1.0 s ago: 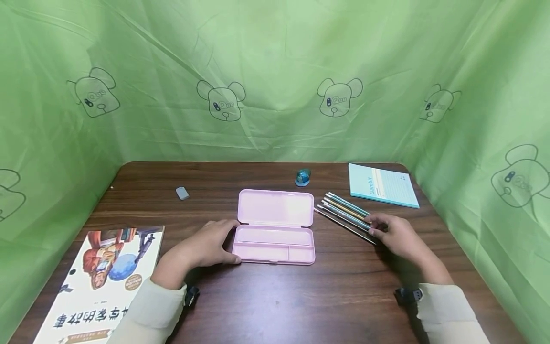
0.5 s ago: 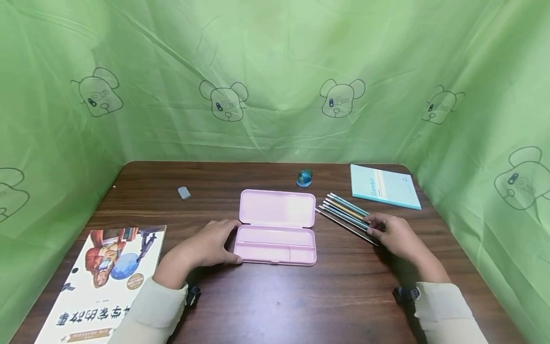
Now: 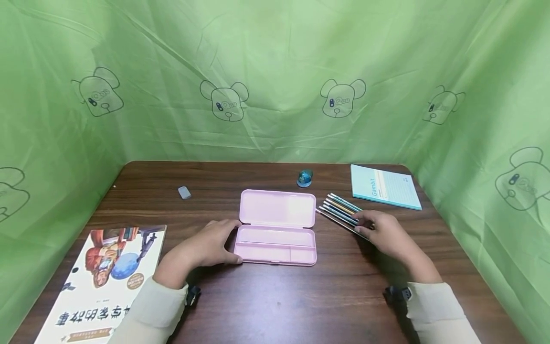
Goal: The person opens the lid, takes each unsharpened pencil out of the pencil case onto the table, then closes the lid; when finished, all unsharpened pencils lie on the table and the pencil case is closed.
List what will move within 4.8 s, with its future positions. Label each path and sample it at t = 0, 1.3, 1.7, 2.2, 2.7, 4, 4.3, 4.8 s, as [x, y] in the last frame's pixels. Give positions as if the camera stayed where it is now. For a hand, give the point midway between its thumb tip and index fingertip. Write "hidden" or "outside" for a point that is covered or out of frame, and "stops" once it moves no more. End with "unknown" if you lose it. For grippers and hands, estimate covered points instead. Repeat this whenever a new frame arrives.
light blue unsharpened pencil: [278, 243] [277, 244] [277, 244] [277, 244] [287, 227] [358, 207] [362, 212] [362, 212]
right hand: [353, 225] [286, 246] [288, 246] [288, 246] [306, 235] [370, 214] [371, 214] [344, 203]

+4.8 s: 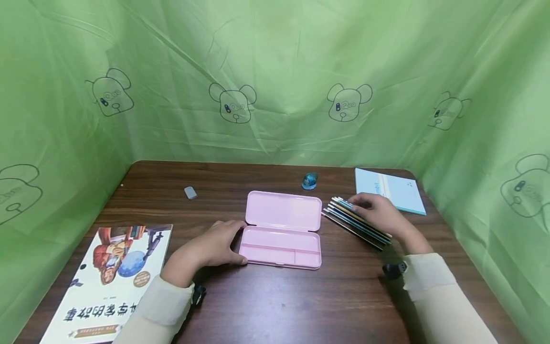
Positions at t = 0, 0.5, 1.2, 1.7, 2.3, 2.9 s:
left hand: [245, 246] [245, 246] [242, 248] [258, 228] [275, 235] unknown
right hand: [349, 206] [310, 198] [302, 234] [290, 237] [282, 232] unknown

